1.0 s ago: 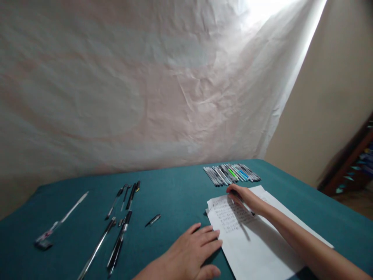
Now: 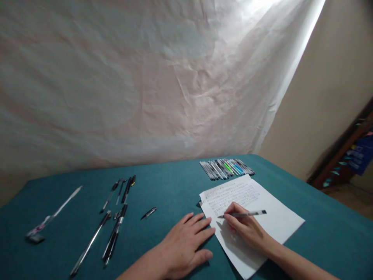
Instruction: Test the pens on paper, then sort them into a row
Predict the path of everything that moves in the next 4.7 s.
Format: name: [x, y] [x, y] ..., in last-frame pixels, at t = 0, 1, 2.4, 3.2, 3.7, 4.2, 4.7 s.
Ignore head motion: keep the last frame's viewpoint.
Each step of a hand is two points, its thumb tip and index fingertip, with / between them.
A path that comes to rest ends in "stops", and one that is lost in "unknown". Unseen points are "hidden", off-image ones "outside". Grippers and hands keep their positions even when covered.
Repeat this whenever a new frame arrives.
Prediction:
clear pen with black grip: [242, 215] [243, 214] [240, 214] [188, 234] [191, 229] [192, 231] [189, 228]
slim clip pen cap: [149, 213] [149, 213] hidden [168, 201] [170, 203] [174, 206] [176, 207]
right hand: [227, 216]/[228, 220] [227, 218]/[231, 224] [225, 218]/[227, 221] [187, 233]/[180, 234] [187, 226]/[180, 225] [186, 225]/[178, 225] [187, 228]/[177, 226]

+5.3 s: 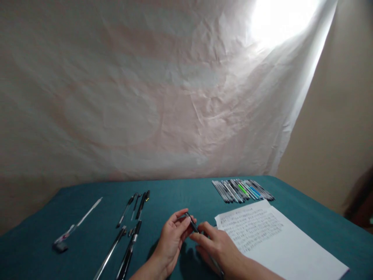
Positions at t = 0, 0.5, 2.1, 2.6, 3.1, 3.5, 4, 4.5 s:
clear pen with black grip: [203, 240] [196, 218] hidden hidden hidden hidden hidden hidden
slim clip pen cap: [189, 218] [180, 214] hidden hidden hidden hidden hidden hidden
black pen barrel: [141, 205] [141, 205] [139, 199] hidden hidden hidden [184, 223] [179, 224]
black pen ink refill: hidden hidden hidden hidden hidden hidden [184, 249] [174, 253]
left hand: [190, 219]/[187, 211] [181, 214]/[176, 211] [155, 206]/[157, 198] unknown
right hand: [203, 247]/[192, 238] [213, 223]/[210, 224] [209, 202]/[216, 212] [216, 220]/[221, 226] [197, 238]/[197, 241] [197, 237]/[197, 240] [198, 235]/[192, 233] [198, 236]/[191, 233]

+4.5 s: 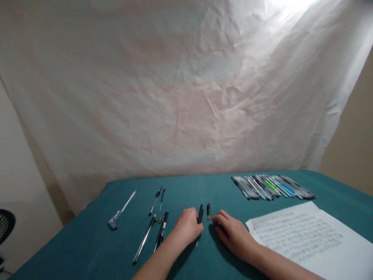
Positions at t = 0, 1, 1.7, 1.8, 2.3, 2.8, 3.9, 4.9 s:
black pen barrel: [200, 215] [218, 207] [212, 205] [212, 205] [215, 206] [215, 204] [203, 199] [212, 205]
black pen ink refill: [198, 240] [211, 235] [237, 186] [237, 186] [237, 190] [228, 193] hidden hidden
gold pen tip: [209, 219] hidden hidden hidden hidden hidden hidden [228, 186]
left hand: [199, 226]/[199, 220] [218, 220]/[216, 217] [211, 211]/[213, 209] [210, 211]/[214, 209] [210, 212]/[215, 209] [209, 211]/[214, 208] [203, 206]/[205, 204] [209, 212]/[212, 209]
right hand: [220, 227]/[213, 225] [220, 212]/[221, 219] [244, 184]/[241, 187] [244, 184]/[241, 187] [244, 183]/[243, 190] [227, 198]/[226, 200] [213, 231]/[209, 229] [230, 191]/[228, 186]

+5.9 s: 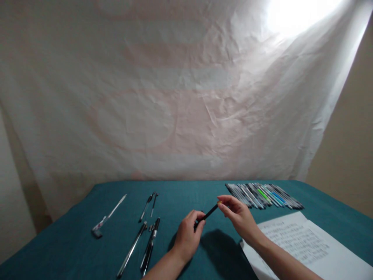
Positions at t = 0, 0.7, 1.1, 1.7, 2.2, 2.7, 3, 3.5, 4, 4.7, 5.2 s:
handwritten paper sheets: [298, 248] [298, 248] [298, 248] [298, 248] [298, 248] [298, 248] [298, 248] [294, 261] [288, 256] [281, 251] [281, 251]
black pen barrel: [208, 213] [209, 216] [208, 213] [209, 214] [209, 216] [208, 216] [208, 215] [255, 221] [251, 216] [268, 234] [270, 240]
gold pen tip: [219, 203] [220, 208] [219, 202] [218, 204] [217, 205] [218, 205] [218, 200] hidden hidden [246, 243] [248, 247]
left hand: [204, 222]/[208, 219] [206, 223]/[210, 221] [204, 221]/[208, 218] [205, 223]/[209, 221] [206, 224]/[209, 222] [206, 225]/[209, 223] [206, 225]/[208, 222] [213, 238]/[215, 233] [217, 244]/[222, 240] outside/[249, 262] unknown
right hand: [221, 205]/[219, 200] [221, 205]/[221, 208] [222, 205]/[215, 198] [222, 204]/[216, 204] [221, 205]/[216, 206] [221, 205]/[217, 207] [218, 217]/[212, 208] [252, 222]/[249, 216] [253, 215]/[246, 211] [253, 237]/[254, 243] [253, 240]/[257, 247]

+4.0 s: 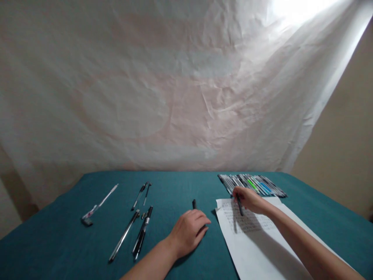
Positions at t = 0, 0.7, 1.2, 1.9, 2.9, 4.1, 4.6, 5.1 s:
black pen barrel: [240, 204] [254, 219] [256, 224] [258, 221] [255, 224] [213, 230] [211, 233] [211, 233]
black pen cap: [194, 204] [194, 204] [194, 204] [194, 204] [200, 213] [188, 200] [189, 201] [196, 209]
gold pen tip: hidden [234, 227] [236, 231] [236, 226] [235, 232] [194, 208] [193, 209] hidden
left hand: [207, 229]/[212, 225] [228, 265]/[236, 244] unknown
right hand: [242, 202]/[235, 199] [241, 222]/[242, 228] [241, 224]/[244, 231] [242, 220]/[245, 228] [239, 224]/[243, 231] [205, 229]/[198, 220] [205, 229]/[199, 226] [205, 228]/[198, 226]

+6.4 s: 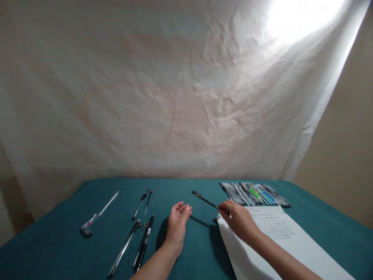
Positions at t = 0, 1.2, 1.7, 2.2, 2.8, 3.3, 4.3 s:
clear pen with black cap: [139, 205] [139, 205] hidden hidden hidden [195, 262] [193, 253]
left hand: [188, 207]/[183, 204] [178, 209]/[179, 202] [156, 195]/[154, 190] [159, 198]/[157, 194] [189, 207]/[190, 207] [196, 226]/[202, 222] [192, 226]/[194, 224]
right hand: [222, 209]/[221, 212] [218, 200]/[220, 203] [205, 229]/[207, 234] [206, 230]/[207, 234] [207, 231]/[207, 235] [210, 227]/[210, 232] [209, 248]/[197, 251]

